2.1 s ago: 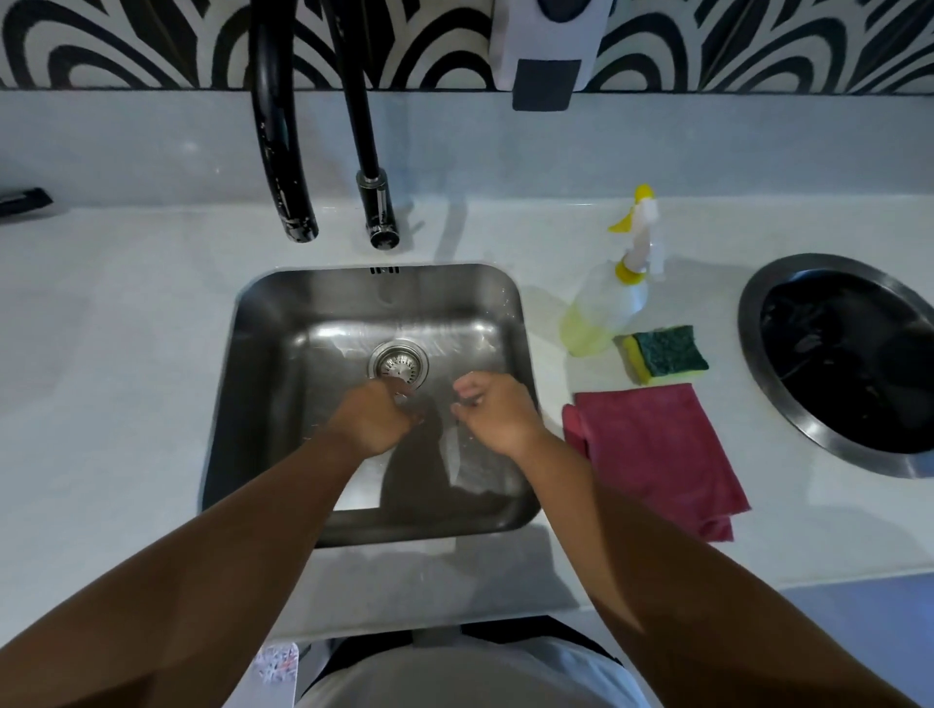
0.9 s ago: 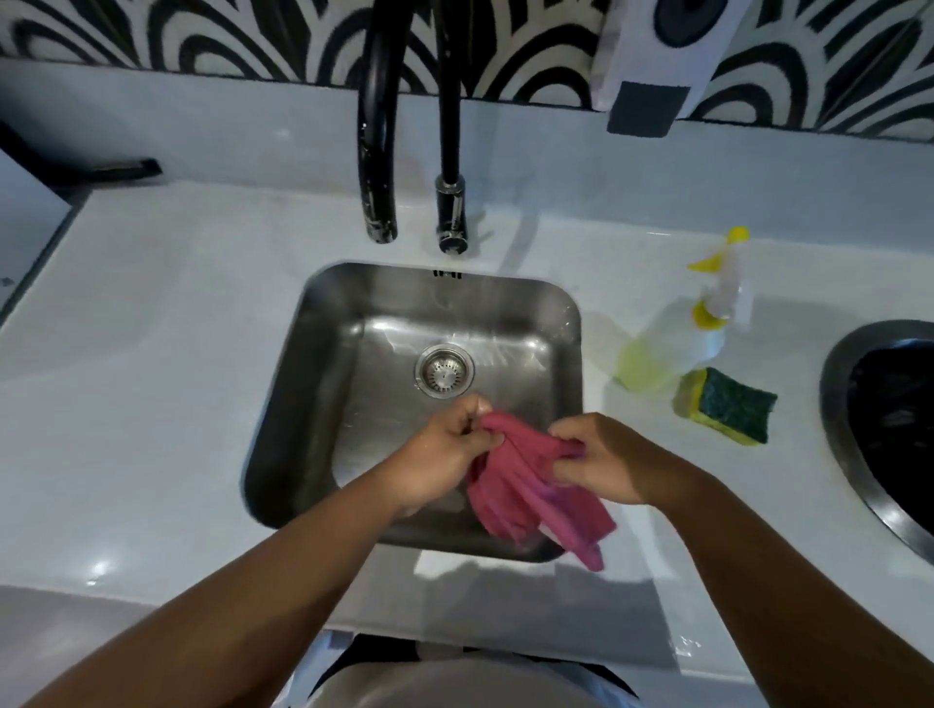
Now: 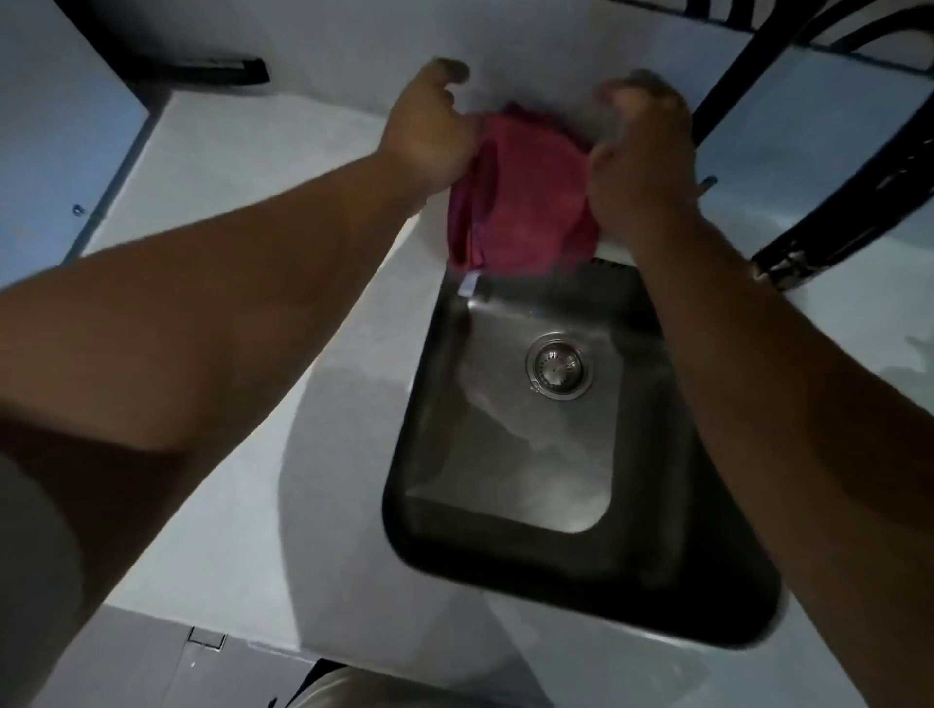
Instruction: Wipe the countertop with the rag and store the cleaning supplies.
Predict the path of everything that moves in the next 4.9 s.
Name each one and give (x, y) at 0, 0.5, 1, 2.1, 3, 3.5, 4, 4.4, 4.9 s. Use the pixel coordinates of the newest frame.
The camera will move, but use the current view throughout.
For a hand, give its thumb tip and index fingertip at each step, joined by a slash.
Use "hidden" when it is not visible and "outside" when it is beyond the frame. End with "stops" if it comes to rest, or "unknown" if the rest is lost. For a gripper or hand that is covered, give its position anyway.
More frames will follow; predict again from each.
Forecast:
red cloth rag: (525, 194) (498, 197) (344, 225) (360, 643) outside (913, 644) (915, 649) outside outside
yellow and green sponge: outside outside outside outside outside outside outside outside (891, 486)
left hand: (482, 121)/(472, 85) (489, 207)/(486, 158) (332, 233)/(314, 181) (352, 675)/(309, 580) outside/(811, 636) (916, 582)/(903, 564) outside outside outside
right hand: (612, 147)/(601, 102) (499, 201)/(532, 164) (341, 227)/(368, 176) (368, 650)/(377, 554) outside/(849, 638) (898, 626)/(925, 556) (893, 625)/(917, 556) (908, 632)/(924, 560) (905, 638)/outside

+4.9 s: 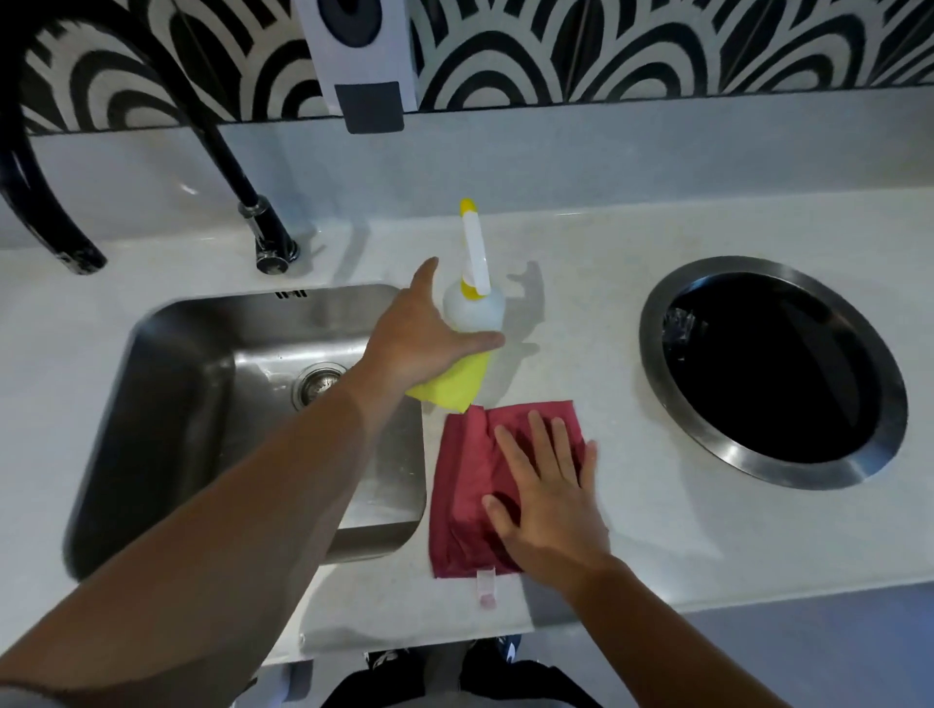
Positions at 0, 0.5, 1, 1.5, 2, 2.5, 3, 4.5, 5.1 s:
red cloth rag: (504, 489) (500, 423) (475, 283) (331, 255) (474, 286) (491, 438) (425, 608) outside outside
yellow and green sponge: (452, 382) (387, 389) (305, 448) (297, 477) (265, 506) (246, 540) outside outside outside
spray bottle with yellow nozzle: (474, 299) (395, 319) (317, 381) (306, 407) (285, 436) (275, 465) outside outside outside
wooden cabinet door: hidden hidden hidden hidden hidden hidden (583, 698) (429, 690) outside
left hand: (503, 338)/(435, 263) (408, 298)/(389, 311) (300, 342)/(294, 374) (284, 367)/(277, 394) (267, 401)/(256, 427) (244, 439)/(236, 457) outside outside outside
right hand: (488, 493)/(503, 424) (434, 454)/(454, 389) (457, 270)/(460, 267) (307, 282)/(306, 239) (451, 302)/(475, 264) (442, 461)/(495, 404) (433, 648)/(403, 610) outside outside

